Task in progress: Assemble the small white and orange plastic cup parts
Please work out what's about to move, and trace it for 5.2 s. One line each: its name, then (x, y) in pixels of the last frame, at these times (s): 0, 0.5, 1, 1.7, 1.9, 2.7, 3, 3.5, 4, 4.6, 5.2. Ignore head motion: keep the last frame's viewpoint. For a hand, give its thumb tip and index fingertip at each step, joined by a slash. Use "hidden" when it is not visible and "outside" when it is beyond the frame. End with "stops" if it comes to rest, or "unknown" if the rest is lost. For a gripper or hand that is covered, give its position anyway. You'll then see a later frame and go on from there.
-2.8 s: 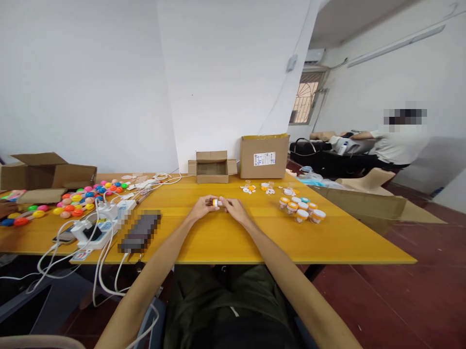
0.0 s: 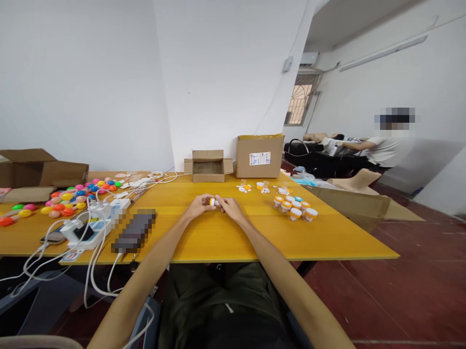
left hand: (217, 209)/(216, 201) (217, 204)/(215, 195) (218, 206)/(215, 200) (218, 205)/(215, 198) (215, 198)/(214, 201) (216, 202)/(214, 201) (217, 206)/(214, 199) (217, 204)/(215, 201) stops

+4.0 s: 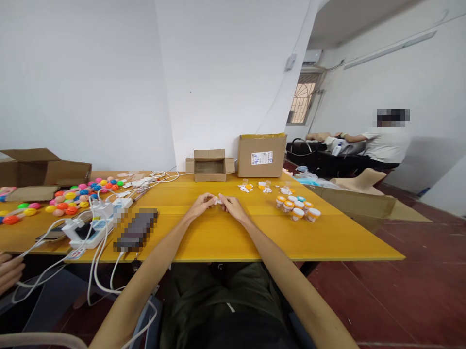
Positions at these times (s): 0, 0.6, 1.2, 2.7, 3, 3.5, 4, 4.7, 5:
right hand: (218, 193)/(221, 209) (217, 194)/(221, 208) (217, 195)/(220, 207) (215, 207)/(215, 203) (215, 206)/(214, 203) (213, 206)/(211, 205) (213, 203)/(213, 208) (214, 206)/(214, 209) (214, 209)/(211, 205)

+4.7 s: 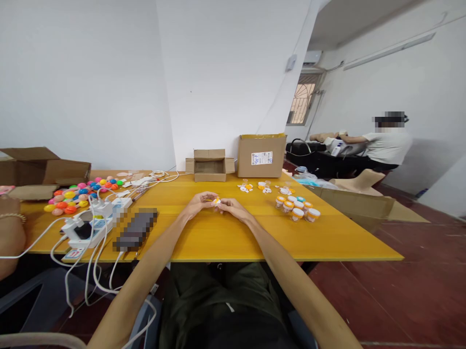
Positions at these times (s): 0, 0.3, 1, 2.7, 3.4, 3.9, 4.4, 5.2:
white and orange assembled cup: (217, 203) (218, 205) (259, 208) (283, 203) stops
white plastic disc: (242, 188) (242, 188) (242, 188) hidden (242, 189) hidden hidden (210, 208)
orange plastic cap: (249, 186) (249, 186) (249, 186) hidden hidden hidden hidden (215, 202)
clear plastic cup shell: (245, 181) (245, 181) (245, 181) hidden hidden hidden hidden (210, 195)
left hand: (217, 205)/(217, 197) (217, 206)/(219, 196) (217, 206)/(217, 200) (211, 200)/(213, 200) stops
right hand: (214, 206)/(213, 209) (214, 209)/(210, 205) (256, 211)/(253, 207) unknown

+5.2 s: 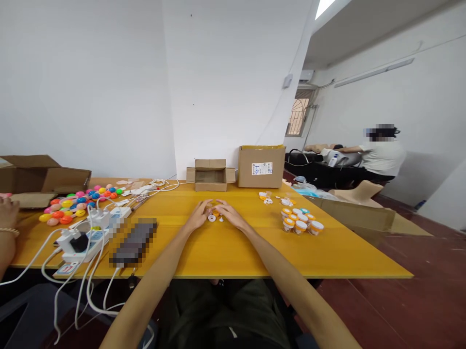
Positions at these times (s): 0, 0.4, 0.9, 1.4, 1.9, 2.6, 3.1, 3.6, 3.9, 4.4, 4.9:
orange plastic cap: (216, 212) (215, 213) (214, 212) (213, 211) (212, 210) stops
left hand: (211, 210)/(214, 201) (210, 214)/(214, 202) (204, 213)/(210, 201) (201, 212)/(206, 205) (204, 212)/(210, 212) (203, 213)/(212, 209) (202, 215)/(211, 211) (201, 213)/(210, 209) (197, 213)/(207, 207) (203, 212)/(209, 207) (209, 220)/(208, 216)
right hand: (213, 207)/(209, 211) (214, 212)/(212, 214) (215, 214)/(212, 214) (211, 220)/(208, 216) (211, 218)/(209, 209) (221, 206)/(217, 212) (220, 208)/(218, 216) (220, 209)/(219, 217) (221, 212)/(218, 216) (219, 214)/(220, 218) (217, 221)/(219, 223)

